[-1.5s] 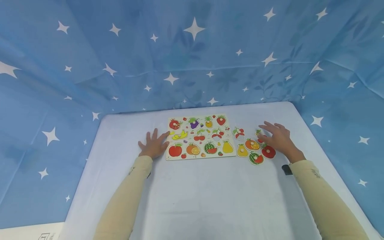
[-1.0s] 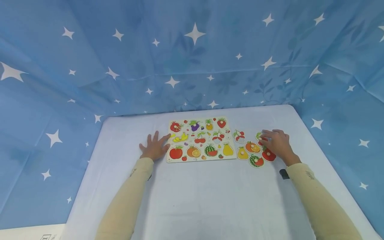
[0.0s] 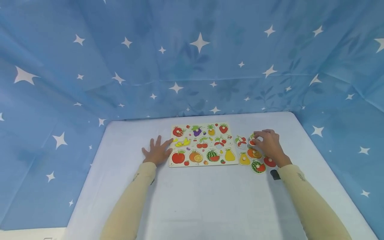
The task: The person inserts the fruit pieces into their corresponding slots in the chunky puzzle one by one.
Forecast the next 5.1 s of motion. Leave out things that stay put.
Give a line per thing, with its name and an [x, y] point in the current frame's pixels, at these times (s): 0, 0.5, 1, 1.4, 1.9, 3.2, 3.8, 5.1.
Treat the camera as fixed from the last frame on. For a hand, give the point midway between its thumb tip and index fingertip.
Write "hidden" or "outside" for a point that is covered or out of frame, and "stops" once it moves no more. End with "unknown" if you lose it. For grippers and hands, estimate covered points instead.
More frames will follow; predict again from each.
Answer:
red cherry pair puzzle piece: [254, 141] [238, 139] [219, 139] [205, 142] [201, 143] stops
right hand: [256, 139] [240, 139] [221, 139] [208, 142] [204, 142] [213, 133] [230, 132] [243, 141]

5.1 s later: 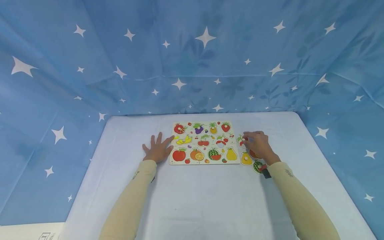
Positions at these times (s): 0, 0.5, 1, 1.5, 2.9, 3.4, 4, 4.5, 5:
red and pale blue fruit puzzle piece: [242, 141] [242, 141] [243, 141] [241, 139] [221, 141] stops
right hand: [246, 141] [246, 140] [247, 139] [245, 137] [226, 139] [225, 140] [223, 139] [235, 135] [249, 140]

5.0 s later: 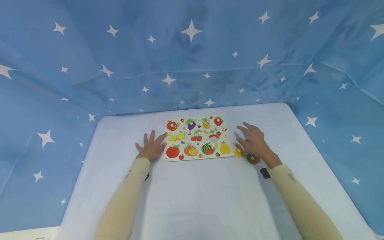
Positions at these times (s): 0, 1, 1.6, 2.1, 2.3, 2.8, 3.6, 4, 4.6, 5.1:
red apple puzzle piece: [264, 152] [265, 152] [265, 151] [259, 147] [252, 145] [238, 143] [208, 143] [192, 145] [175, 149] [172, 151]
right hand: [241, 133] [266, 149] [266, 150] [262, 146] [255, 144] [239, 141] [209, 142] [192, 144] [175, 149] [171, 150]

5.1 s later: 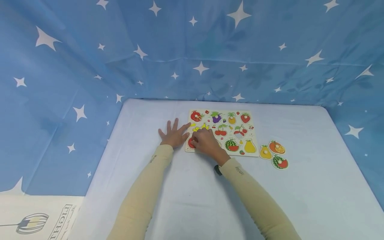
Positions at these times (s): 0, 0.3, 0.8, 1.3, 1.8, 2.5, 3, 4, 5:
orange fruit puzzle piece: [277, 147] [277, 147] [277, 147] [277, 147] [277, 147] [277, 147] [278, 148] [246, 139] [212, 144]
right hand: [195, 142] [195, 142] [200, 141] [233, 139] [263, 141] [283, 152] [280, 148] [250, 140] [215, 144]

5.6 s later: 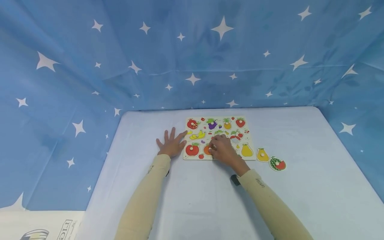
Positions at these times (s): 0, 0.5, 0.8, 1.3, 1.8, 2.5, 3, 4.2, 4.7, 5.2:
watermelon puzzle piece: [277, 164] [277, 164] [277, 164] [277, 164] [277, 164] [277, 164] [279, 163] [266, 154] [246, 150] [230, 150]
right hand: [212, 150] [209, 143] [214, 140] [227, 141] [248, 144] [279, 161] [281, 165] [270, 155] [248, 152] [233, 151]

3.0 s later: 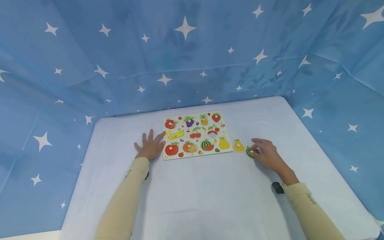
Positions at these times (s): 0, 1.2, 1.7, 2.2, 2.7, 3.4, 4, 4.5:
watermelon puzzle piece: [252, 152] [240, 145] [222, 144] [208, 145] stops
right hand: [255, 154] [244, 146] [224, 145] [210, 146] [208, 146] [214, 133] [235, 130] [243, 138]

